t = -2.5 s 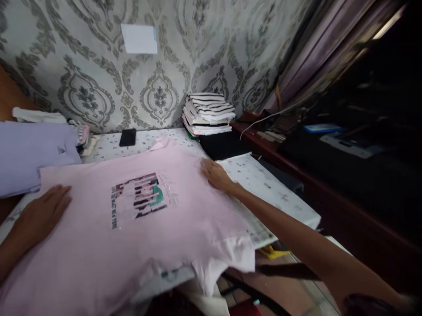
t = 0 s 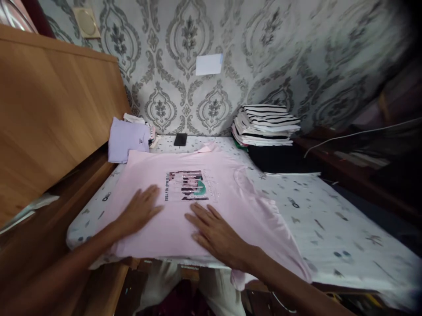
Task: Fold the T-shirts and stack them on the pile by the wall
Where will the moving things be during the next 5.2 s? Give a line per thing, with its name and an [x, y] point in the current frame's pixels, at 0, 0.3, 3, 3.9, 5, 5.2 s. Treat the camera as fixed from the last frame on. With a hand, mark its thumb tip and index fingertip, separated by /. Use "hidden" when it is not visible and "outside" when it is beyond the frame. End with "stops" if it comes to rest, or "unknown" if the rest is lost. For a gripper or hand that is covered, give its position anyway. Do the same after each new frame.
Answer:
pink printed T-shirt: [181, 200] [180, 200] [185, 203] [185, 204] [178, 207] [179, 210]
left hand: [161, 207]/[162, 192] [152, 183]/[149, 173] [144, 162]/[144, 163] [132, 176]/[132, 178] [164, 176]/[166, 175] [208, 187]/[206, 185]
right hand: [193, 234]/[185, 216] [192, 196]/[186, 187] [242, 165]/[242, 166] [227, 183]/[223, 177] [232, 184]/[231, 190] [233, 185]/[232, 191]

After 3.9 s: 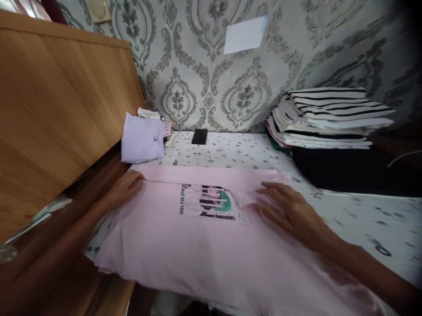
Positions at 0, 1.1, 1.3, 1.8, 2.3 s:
pink printed T-shirt: [201, 224] [192, 225] [194, 232] [195, 225] [198, 224]
left hand: [141, 183]/[142, 183] [177, 186]/[179, 184] [233, 209]/[230, 203] [232, 203]/[240, 208] [211, 180]/[209, 171]
right hand: [261, 203]/[255, 194] [270, 209]/[267, 214] [271, 209]/[269, 215] [267, 222]/[267, 221] [261, 181]/[262, 172]

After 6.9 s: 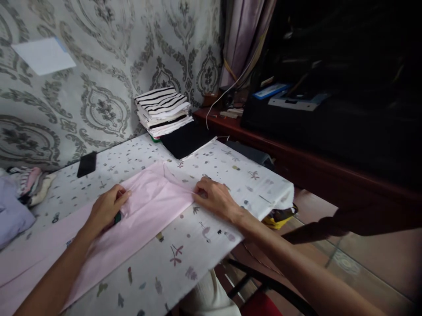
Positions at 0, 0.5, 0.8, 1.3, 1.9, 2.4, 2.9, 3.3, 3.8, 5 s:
pink printed T-shirt: [109, 230] [101, 233] [80, 247] [100, 236] [87, 242] [84, 243] [90, 239] [78, 250] [89, 245] [90, 242]
left hand: [129, 192]/[124, 197] [122, 191]/[121, 193] [107, 222]/[112, 214] [41, 284]/[52, 259] outside outside outside outside outside outside
right hand: [196, 196]/[196, 198] [196, 195]/[196, 195] [169, 199]/[168, 199] [124, 223]/[117, 207] [26, 290]/[32, 269] outside outside [71, 294]/[67, 293] [84, 292]/[79, 282] [80, 295]/[77, 284]

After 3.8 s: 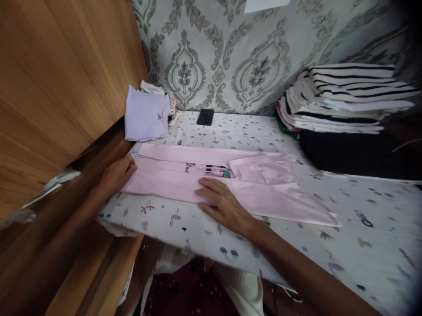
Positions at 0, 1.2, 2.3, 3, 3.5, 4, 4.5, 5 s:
pink printed T-shirt: [208, 177] [209, 177] [199, 174] [204, 174] [202, 174] [219, 177] [235, 182] [245, 182]
left hand: [135, 166]/[133, 167] [136, 165]/[133, 163] [141, 161]/[136, 159] [143, 144]/[142, 147] [148, 148]/[144, 151] unknown
right hand: [200, 204]/[195, 194] [200, 204]/[195, 195] [210, 190]/[206, 184] [130, 196]/[131, 194] [129, 193]/[129, 192] [163, 181]/[164, 177] [210, 187]/[212, 187] [217, 193]/[212, 181]

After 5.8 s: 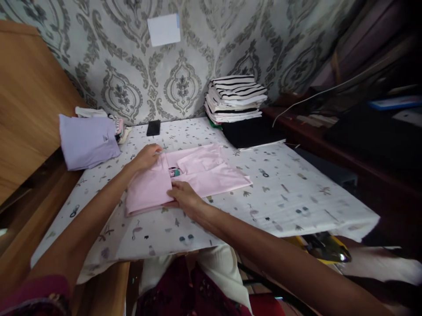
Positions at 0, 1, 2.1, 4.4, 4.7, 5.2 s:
pink printed T-shirt: [181, 176] [186, 177] [186, 176] [221, 172] [222, 170] [211, 173]
left hand: [158, 156]/[162, 154] [170, 151]/[169, 151] [139, 159]/[139, 161] [230, 139]/[227, 139] [208, 145]/[211, 143] [195, 144]/[193, 146]
right hand: [166, 194]/[161, 187] [178, 191]/[173, 179] [162, 168]/[162, 162] [262, 175]/[263, 180] [254, 160]/[248, 155] [211, 150]/[211, 143]

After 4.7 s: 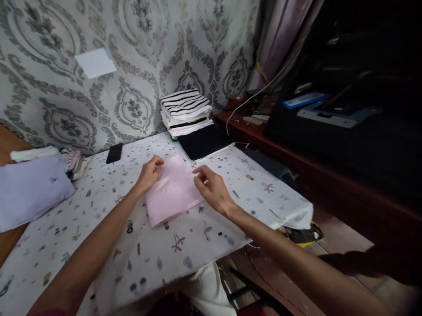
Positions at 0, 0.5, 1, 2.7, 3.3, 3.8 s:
pink printed T-shirt: [173, 190] [172, 191] [170, 189] [161, 194] [158, 197] [185, 117]
left hand: [160, 166]/[162, 163] [149, 166]/[150, 168] [141, 187]/[144, 188] [131, 198]/[134, 199] [144, 202]/[139, 194] [167, 120]/[164, 110]
right hand: [194, 178]/[190, 172] [167, 169]/[168, 161] [167, 169]/[168, 162] [168, 166]/[171, 165] [178, 172]/[174, 171] [207, 105]/[205, 103]

